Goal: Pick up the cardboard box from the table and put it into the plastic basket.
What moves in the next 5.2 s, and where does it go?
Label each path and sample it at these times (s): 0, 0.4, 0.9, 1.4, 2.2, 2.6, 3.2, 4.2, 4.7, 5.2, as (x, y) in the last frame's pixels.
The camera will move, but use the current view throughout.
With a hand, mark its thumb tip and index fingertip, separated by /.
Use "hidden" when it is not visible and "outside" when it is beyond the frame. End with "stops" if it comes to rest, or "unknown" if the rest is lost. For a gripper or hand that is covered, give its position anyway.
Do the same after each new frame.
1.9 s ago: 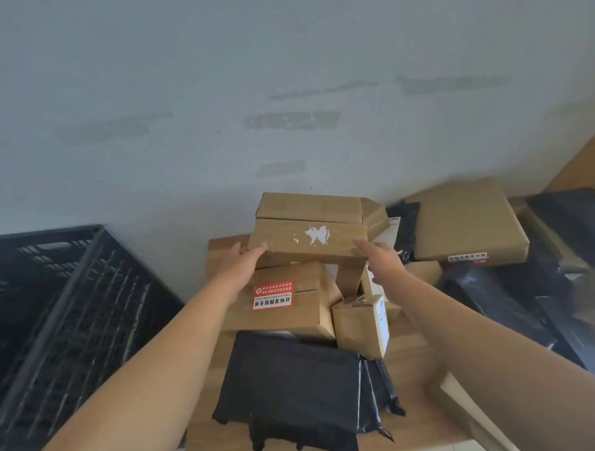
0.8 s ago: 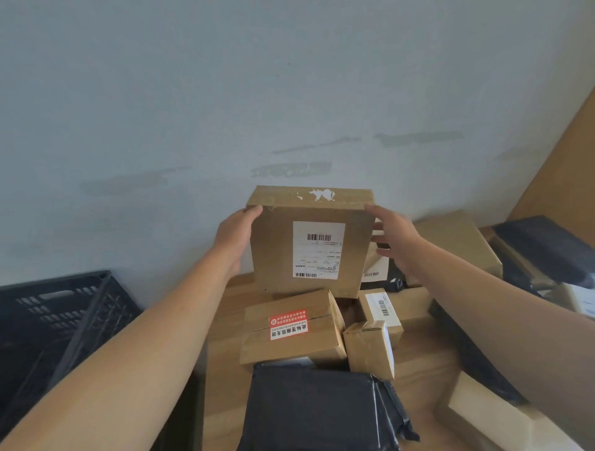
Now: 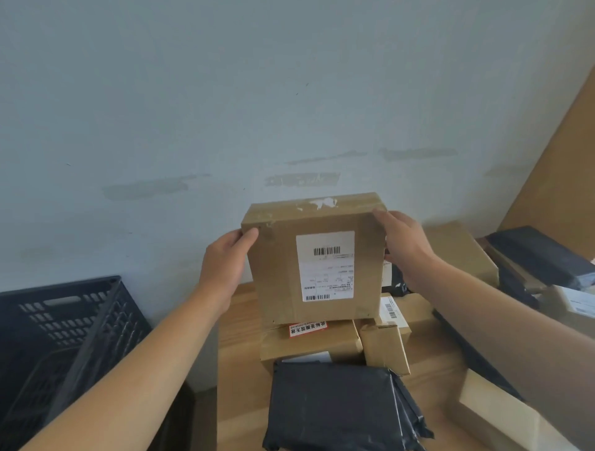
square cardboard box with torn label residue: (316, 260) (326, 276) (328, 280) (328, 278) (369, 168) (428, 206) (510, 249) (566, 435) outside hidden
left hand: (255, 229)/(262, 234) (272, 242)/(260, 233) (334, 260)/(339, 215) (331, 261)/(341, 209) (349, 193)/(285, 179) (422, 284)/(354, 258) (439, 273)/(380, 241) outside/(363, 392) unknown
right hand: (376, 207)/(369, 220) (384, 232)/(385, 244) (389, 239)/(387, 254) (384, 232)/(382, 242) (445, 215)/(442, 224) (506, 235)/(489, 213) outside/(594, 212) outside outside unknown

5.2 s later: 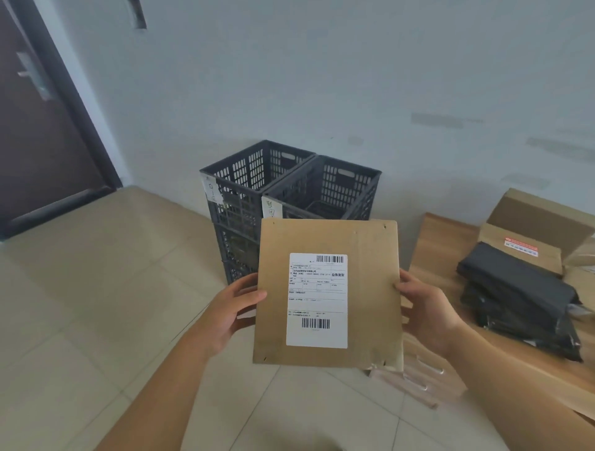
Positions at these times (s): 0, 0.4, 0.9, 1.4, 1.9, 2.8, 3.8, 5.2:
square cardboard box with torn label residue: (328, 293) (280, 265) (248, 216) (257, 164) (281, 142) (330, 174) (331, 214) (331, 208)
left hand: (273, 296)/(271, 275) (228, 261)/(227, 248) (199, 204)/(203, 197) (207, 140)/(222, 147) (241, 124)/(252, 126) (308, 159)/(311, 152) (324, 196)/(319, 195) (334, 176)/(339, 178)
right hand: (394, 291)/(381, 271) (327, 251)/(317, 239) (283, 198)/(276, 194) (285, 136)/(286, 150) (299, 134)/(307, 143) (345, 167)/(354, 165) (344, 205)/(354, 206) (341, 180)/(346, 180)

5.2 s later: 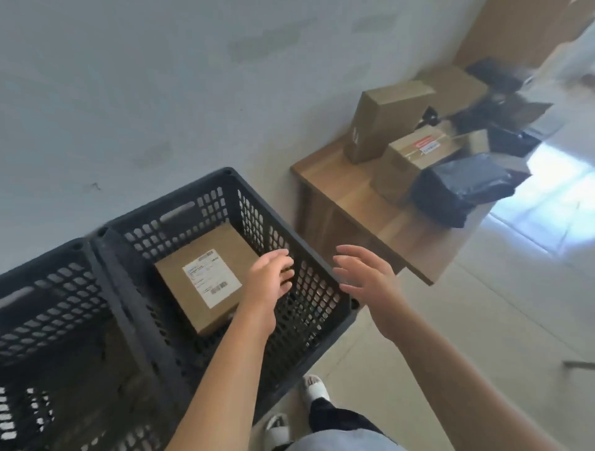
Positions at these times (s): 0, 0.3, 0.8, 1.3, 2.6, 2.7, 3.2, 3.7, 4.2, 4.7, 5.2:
square cardboard box with white shipping label: (389, 119) (389, 119) (389, 119) (389, 119) (398, 104) (408, 95) (463, 90) (478, 89) (499, 83) (506, 69) (510, 78)
left hand: (285, 259)/(290, 251) (387, 252)/(397, 248) (527, 200)/(528, 195) (496, 143)/(497, 140) (462, 84)/(446, 54) (481, 75)/(468, 40) (542, 98)/(561, 59) outside/(594, 41) outside/(576, 66) outside/(588, 57) outside/(583, 67)
right hand: (337, 260)/(333, 251) (459, 251)/(450, 244) outside (590, 173)/(581, 167) (526, 85)/(527, 79) (524, 78)/(525, 73) (544, 48)/(517, 79) (562, 57)/(544, 67) outside/(570, 44) outside/(592, 19) outside

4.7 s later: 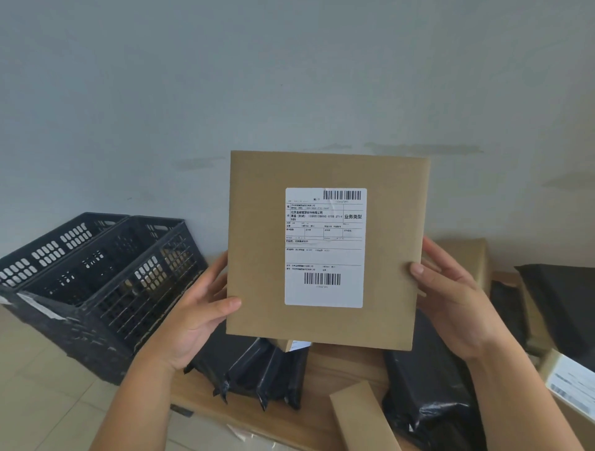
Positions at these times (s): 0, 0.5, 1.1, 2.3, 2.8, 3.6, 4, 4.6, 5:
square cardboard box with white shipping label: (326, 249) (336, 267) (264, 301) outside outside outside outside (103, 236) (141, 253)
left hand: (249, 307)/(241, 254) (247, 319)/(251, 268) (173, 372)/(179, 319) outside outside outside outside (53, 229)/(65, 225) (87, 255)/(84, 241)
right hand: (413, 269)/(400, 232) (425, 291)/(415, 249) (336, 315)/(328, 277) outside outside outside outside (82, 251)/(95, 262) (116, 262)/(132, 274)

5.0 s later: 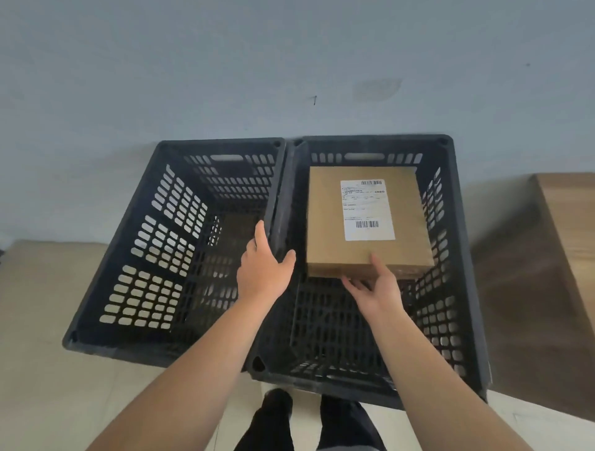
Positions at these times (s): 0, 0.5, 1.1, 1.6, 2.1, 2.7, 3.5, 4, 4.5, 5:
square cardboard box with white shipping label: (367, 219) (362, 217) (361, 219) (356, 224) stops
left hand: (293, 251)/(259, 221) (283, 258)/(256, 219) (281, 259)/(255, 219) (277, 254)/(250, 215) (401, 434)/(431, 422) unknown
right hand: (366, 256)/(377, 265) (357, 254)/(371, 263) (358, 256)/(368, 264) (379, 280)/(386, 279) outside unknown

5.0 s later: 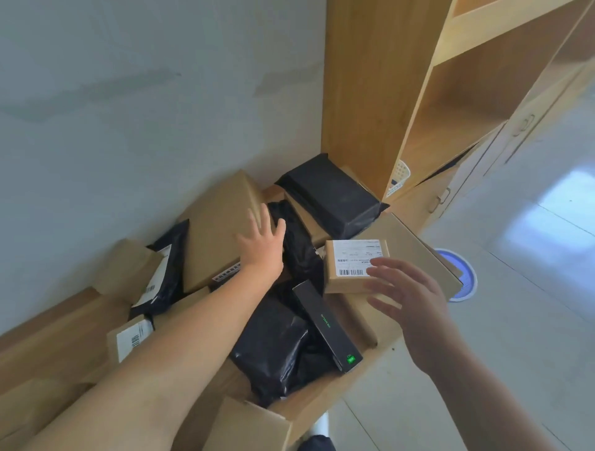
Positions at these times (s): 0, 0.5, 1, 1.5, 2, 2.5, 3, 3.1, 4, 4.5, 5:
square cardboard box with white shipping label: (221, 231) (224, 231) (214, 207) (201, 213) (196, 180) (260, 175) (287, 161) (290, 164) outside hidden hidden
left hand: (278, 258)/(278, 214) (275, 252)/(270, 212) (251, 237)/(217, 204) (223, 231)/(183, 190) (217, 296)/(129, 253) (295, 350)/(207, 287) (339, 349)/(245, 283) (341, 350)/(247, 286) unknown
right hand: (375, 271)/(369, 265) (385, 242)/(375, 235) (365, 216)/(356, 210) (367, 218)/(359, 213) (360, 182)/(342, 172) (436, 170)/(375, 154) (450, 187)/(409, 149) (453, 195)/(412, 151) outside unknown

